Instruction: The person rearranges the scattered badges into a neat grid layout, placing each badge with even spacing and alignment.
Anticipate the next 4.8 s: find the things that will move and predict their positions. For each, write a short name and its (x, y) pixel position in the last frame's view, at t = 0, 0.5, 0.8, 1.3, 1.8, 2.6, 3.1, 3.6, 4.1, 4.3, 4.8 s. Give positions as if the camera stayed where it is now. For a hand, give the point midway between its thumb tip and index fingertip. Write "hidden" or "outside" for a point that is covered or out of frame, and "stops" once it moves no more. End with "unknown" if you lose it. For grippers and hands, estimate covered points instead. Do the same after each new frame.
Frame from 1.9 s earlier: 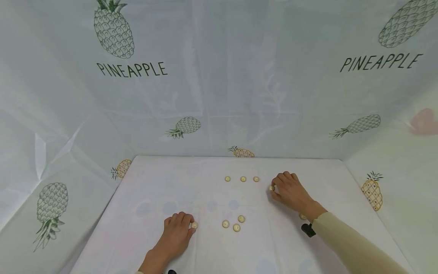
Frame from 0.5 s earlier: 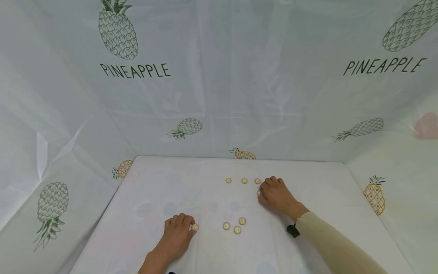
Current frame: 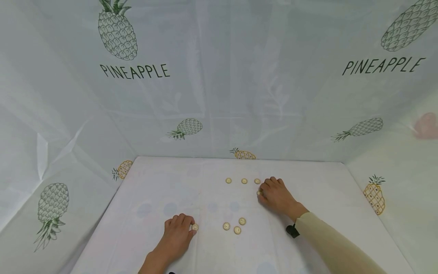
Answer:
right hand: (263, 196) (264, 196) (264, 196) (263, 196) (264, 195) (283, 196) (306, 212) (312, 223) stops

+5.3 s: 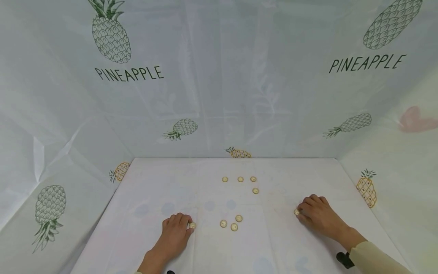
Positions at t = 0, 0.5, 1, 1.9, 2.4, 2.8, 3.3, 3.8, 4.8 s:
round gold badge: (297, 212) (297, 210) (293, 207) (278, 197) (267, 191) (255, 190) (247, 190) (242, 190) (242, 191)
right hand: (303, 217) (304, 213) (300, 208) (286, 199) (272, 193) (261, 192) (252, 193) (247, 193) (246, 194)

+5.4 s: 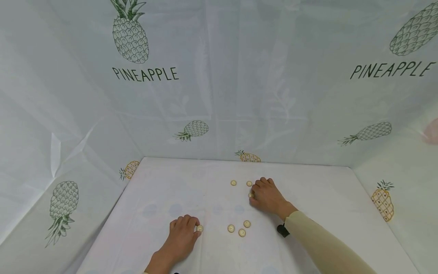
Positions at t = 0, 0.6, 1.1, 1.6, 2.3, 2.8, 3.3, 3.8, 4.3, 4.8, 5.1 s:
right hand: (255, 199) (254, 198) (254, 197) (257, 201) (249, 226) stops

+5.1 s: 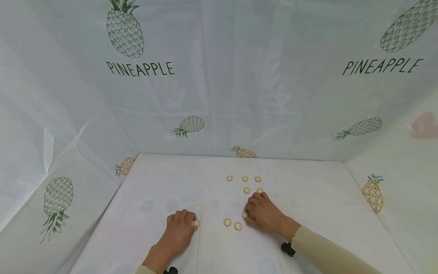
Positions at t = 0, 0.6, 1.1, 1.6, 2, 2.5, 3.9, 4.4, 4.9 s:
round gold badge: (246, 215) (246, 208) (242, 195) (234, 190) stops
right hand: (248, 218) (251, 210) (246, 197) (238, 191) (234, 191) (233, 192) (233, 193) (236, 210) (239, 229)

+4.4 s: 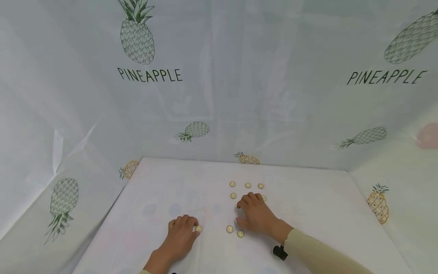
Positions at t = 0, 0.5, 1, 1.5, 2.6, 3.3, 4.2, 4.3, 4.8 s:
round gold badge: (240, 234) (241, 234) (241, 231) (244, 230) (244, 229) (246, 225) (270, 212) (270, 212) (267, 210)
right hand: (239, 217) (242, 236) (243, 236) (248, 233) (247, 233) (251, 228) (274, 215) stops

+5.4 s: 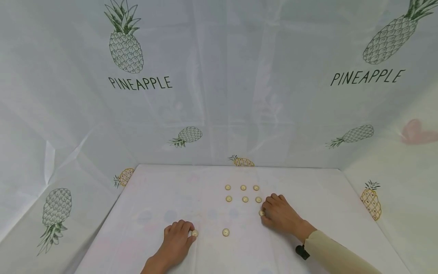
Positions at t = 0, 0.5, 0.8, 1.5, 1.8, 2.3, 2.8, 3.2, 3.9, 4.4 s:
right hand: (266, 217) (265, 217) (265, 216) (263, 211) (256, 210) (234, 224) (227, 235) stops

